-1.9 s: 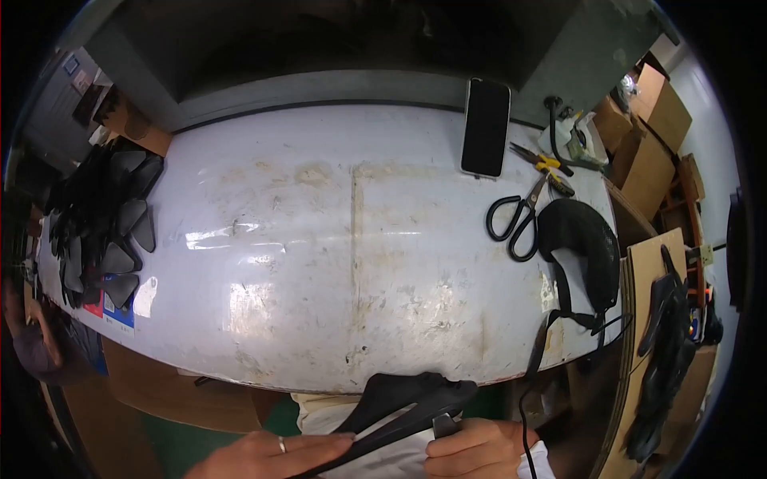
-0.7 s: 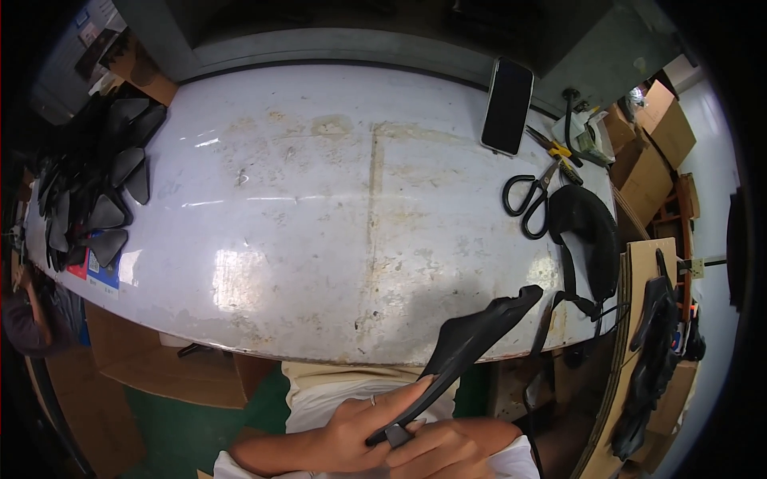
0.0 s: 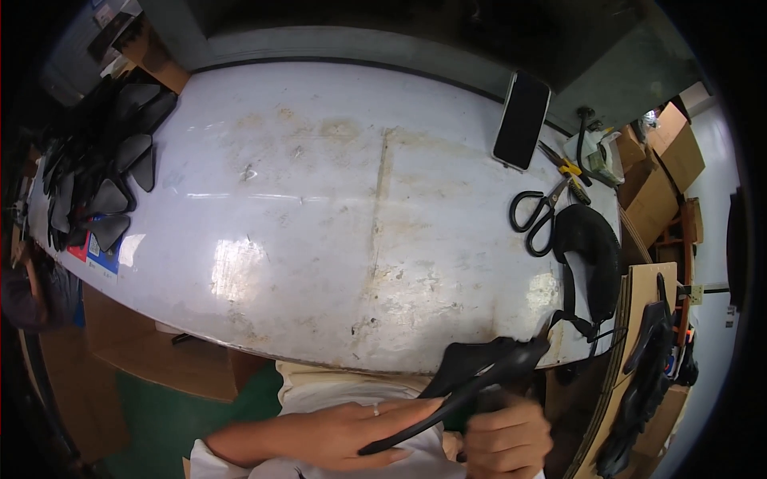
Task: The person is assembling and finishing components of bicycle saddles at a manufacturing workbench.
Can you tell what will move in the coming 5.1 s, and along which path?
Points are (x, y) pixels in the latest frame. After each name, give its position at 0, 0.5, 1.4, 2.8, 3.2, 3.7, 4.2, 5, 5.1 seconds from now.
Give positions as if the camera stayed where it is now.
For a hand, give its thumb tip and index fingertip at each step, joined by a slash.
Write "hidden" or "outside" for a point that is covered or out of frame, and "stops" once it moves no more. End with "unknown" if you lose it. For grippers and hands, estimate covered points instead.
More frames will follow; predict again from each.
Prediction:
black bicycle saddle with center cutout: (470, 378) (481, 347) (425, 419) (409, 401) (407, 402) (395, 403) (394, 402) (377, 405) (378, 404)
scraper with tape-wrapped handle: (491, 405) (414, 446) (465, 447) (407, 400) (406, 389) (412, 399) (413, 387) (414, 385) (422, 400)
left hand: (405, 456)/(439, 401) (431, 432)/(456, 369) (371, 450)/(395, 410) (414, 408)/(427, 391) (411, 407)/(425, 389) (409, 407)/(414, 398) (415, 401)/(415, 398) (397, 405)/(411, 394) (396, 406)/(411, 393)
right hand: outside/(473, 472) outside outside outside/(422, 478) (449, 470)/(437, 462) outside/(441, 475) (464, 475)/(453, 461) (459, 465)/(456, 461) outside/(449, 474)

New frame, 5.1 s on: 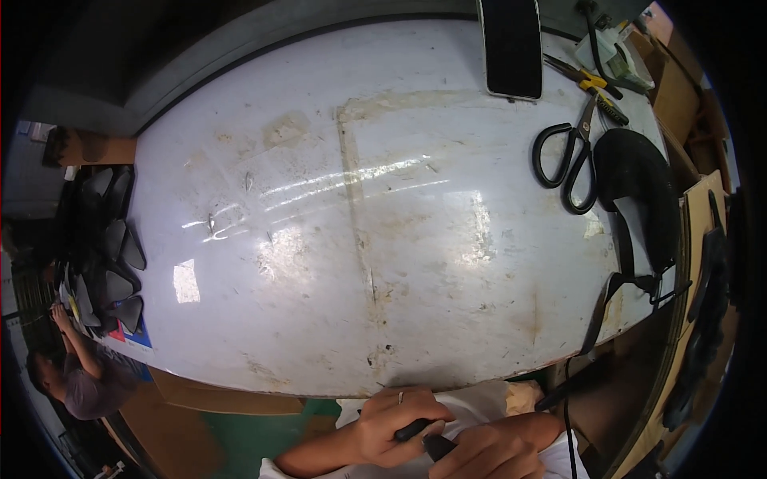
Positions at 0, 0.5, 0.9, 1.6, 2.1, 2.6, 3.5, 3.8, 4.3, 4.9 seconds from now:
black bicycle saddle with center cutout: (411, 429) (405, 431) (406, 427) (401, 415) (362, 452) (352, 437) (329, 419) (268, 433) (714, 277) hidden
scraper with tape-wrapped handle: (439, 448) (530, 442) (446, 447) (476, 450) (516, 292) stops
left hand: (433, 426)/(446, 413) (424, 421)/(441, 407) (434, 418)/(446, 400) (428, 409)/(444, 398) (214, 444)/(305, 432) (218, 471)/(251, 423) (290, 459)/(328, 379) (249, 407)/(285, 402) (240, 344)/(241, 283) (208, 323)/(207, 315)
right hand: outside outside outside outside (433, 423)/(442, 377) (431, 432)/(446, 415) (401, 455)/(409, 432) outside (705, 322)/(704, 294) (603, 303)/(608, 281)

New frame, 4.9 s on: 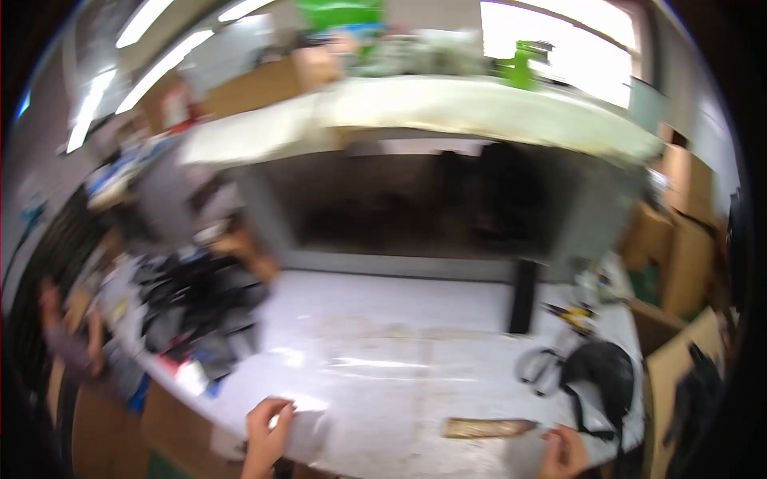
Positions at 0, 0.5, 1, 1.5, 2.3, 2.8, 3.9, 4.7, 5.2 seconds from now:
matte black padded saddle cover: (213, 359) (198, 359) (423, 444) (455, 409) (430, 293) hidden hidden hidden hidden
matte black padded saddle cover: hidden hidden hidden hidden (306, 271) (312, 341) (286, 379) (334, 454) (425, 453)
glossy black plastic saddle shell: hidden hidden hidden hidden hidden hidden (432, 419) (410, 455) (427, 442)
left hand: (290, 410)/(291, 405) (210, 370)/(183, 359) (376, 474)/(411, 451) (347, 228)/(347, 224) (290, 280)/(292, 265) (324, 314)/(342, 332) (301, 342)/(297, 323) (333, 440)/(352, 430) (416, 457)/(417, 416)
right hand: (553, 441)/(558, 429) (492, 434)/(497, 419) (473, 418)/(469, 412) (515, 429)/(517, 422) (508, 295)/(500, 292) (414, 203)/(417, 196) (458, 350)/(455, 358) (390, 468)/(399, 437) (432, 460)/(443, 420)

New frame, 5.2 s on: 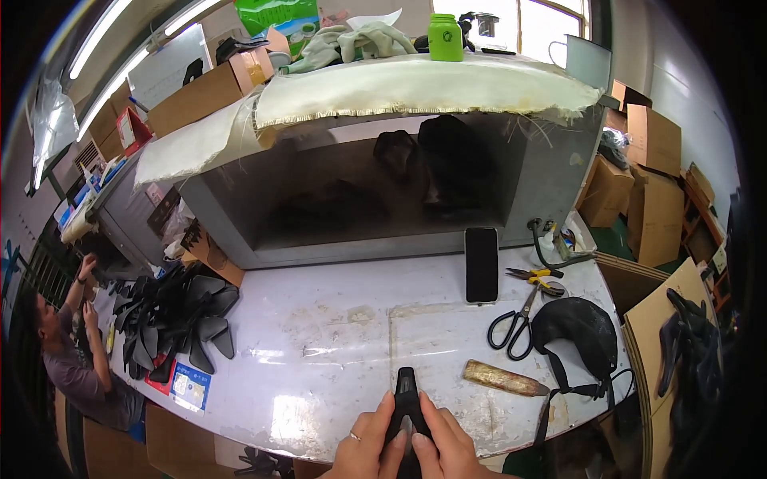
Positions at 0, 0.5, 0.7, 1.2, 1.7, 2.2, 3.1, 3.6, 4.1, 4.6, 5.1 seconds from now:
matte black padded saddle cover: (407, 431) (405, 439) (405, 442) (405, 454) (419, 449) (409, 408) (412, 416) (411, 424) (425, 425) stops
glossy black plastic saddle shell: (407, 419) (404, 423) (406, 419) (406, 421) (404, 424) (407, 430) (410, 431) (409, 445) (416, 437) stops
left hand: (400, 436)/(392, 394) (402, 436)/(400, 409) (396, 447)/(392, 410) (403, 470)/(400, 432) (411, 476)/(413, 436) (388, 412)/(394, 382) (405, 429)/(404, 402) (411, 424)/(411, 376) (411, 401)/(412, 364) stops
right hand: (417, 437)/(421, 396) (415, 455)/(422, 412) (418, 443)/(422, 419) (415, 452)/(414, 428) (425, 458)/(427, 436) (429, 422)/(424, 390) (419, 433)/(422, 398) (424, 430)/(422, 395) (431, 472)/(432, 458) outside/(442, 439) outside/(440, 443)

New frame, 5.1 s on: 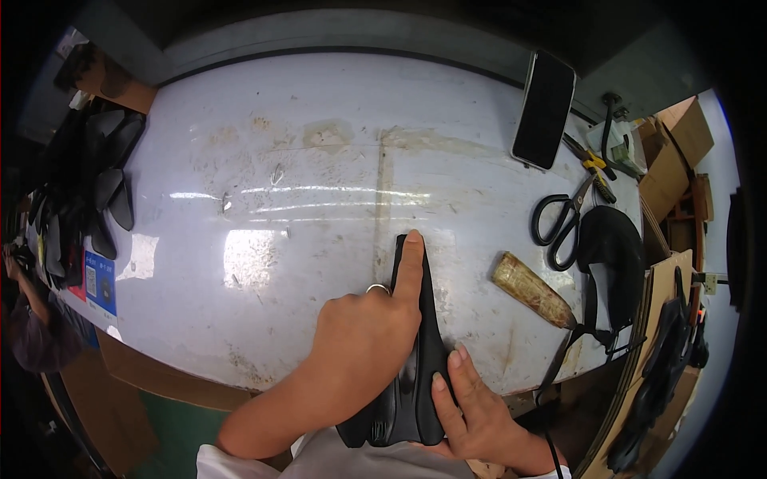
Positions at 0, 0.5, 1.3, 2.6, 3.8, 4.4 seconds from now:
matte black padded saddle cover: (419, 353) (400, 353) (393, 344) (366, 418) (412, 440) (423, 447)
glossy black plastic saddle shell: (405, 374) (404, 353) (394, 348) (366, 420) (412, 440) (423, 447)
left hand: (401, 312)/(402, 240) (351, 440)/(392, 380) (385, 452)/(368, 368) (337, 400)/(356, 389) (396, 478)/(374, 473) outside/(381, 478)
right hand: (411, 439)/(436, 377) (411, 442)/(433, 379) (404, 434)/(427, 370) outside/(412, 455) (445, 406)/(415, 399) (449, 424)/(422, 423)

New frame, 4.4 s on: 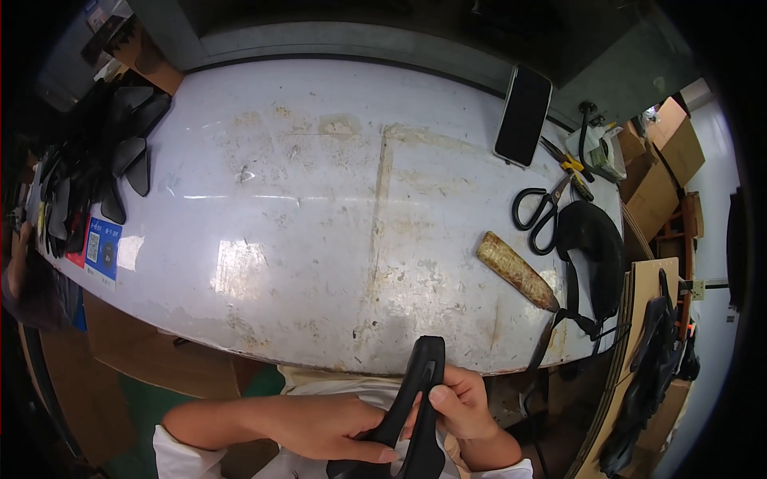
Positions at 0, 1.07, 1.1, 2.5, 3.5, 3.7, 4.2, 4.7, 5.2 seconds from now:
scraper with tape-wrapped handle: (519, 272) (519, 272) (519, 272) (517, 269) (436, 361) (515, 358) (522, 378) (438, 378) (436, 384)
matte black padded saddle cover: (413, 417) (438, 342) (417, 349) (396, 394) (399, 409) (398, 408) (403, 402) (405, 396) (403, 396)
glossy black plastic saddle shell: (413, 417) (434, 354) (411, 359) (396, 394) (399, 409) (398, 408) (403, 402) (405, 396) (403, 396)
left hand: (402, 459)/(370, 452) (351, 384)/(360, 336) (344, 361)/(345, 322) (423, 367)/(426, 321) (426, 381)/(433, 366) (421, 380)/(425, 365) (420, 383)/(429, 366) (420, 380)/(427, 364) (408, 386)/(421, 370)
right hand: (438, 394)/(412, 395) (433, 401)/(437, 363) (409, 409)/(421, 365) (504, 287)/(534, 262) (452, 450)/(463, 435) (499, 334)/(492, 360) (488, 423)/(471, 417) (444, 476)/(445, 449) (448, 476)/(447, 455)

